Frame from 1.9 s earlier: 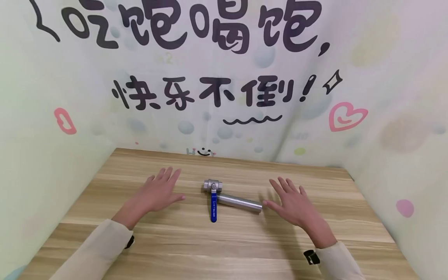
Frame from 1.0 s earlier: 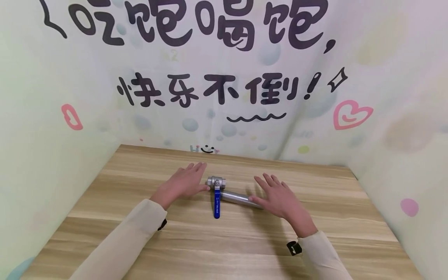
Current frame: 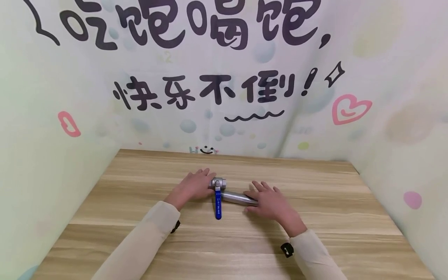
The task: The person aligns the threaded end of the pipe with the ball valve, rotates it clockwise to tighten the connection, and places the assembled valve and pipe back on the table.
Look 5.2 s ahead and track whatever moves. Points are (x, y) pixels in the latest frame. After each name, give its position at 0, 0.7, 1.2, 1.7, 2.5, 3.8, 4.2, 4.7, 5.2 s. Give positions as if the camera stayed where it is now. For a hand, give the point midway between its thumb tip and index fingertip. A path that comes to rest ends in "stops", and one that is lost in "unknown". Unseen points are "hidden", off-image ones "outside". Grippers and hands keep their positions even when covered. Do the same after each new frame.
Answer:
steel ball valve with blue handle: (218, 187) (218, 187) (217, 187) (216, 183) (214, 176) (211, 172) stops
threaded steel pipe: (243, 201) (243, 201) (242, 201) (242, 198) (249, 180) (251, 173) stops
left hand: (214, 182) (215, 182) (213, 183) (212, 181) (212, 173) (210, 169) stops
right hand: (243, 201) (244, 202) (245, 203) (245, 199) (253, 182) (263, 171) (262, 171) stops

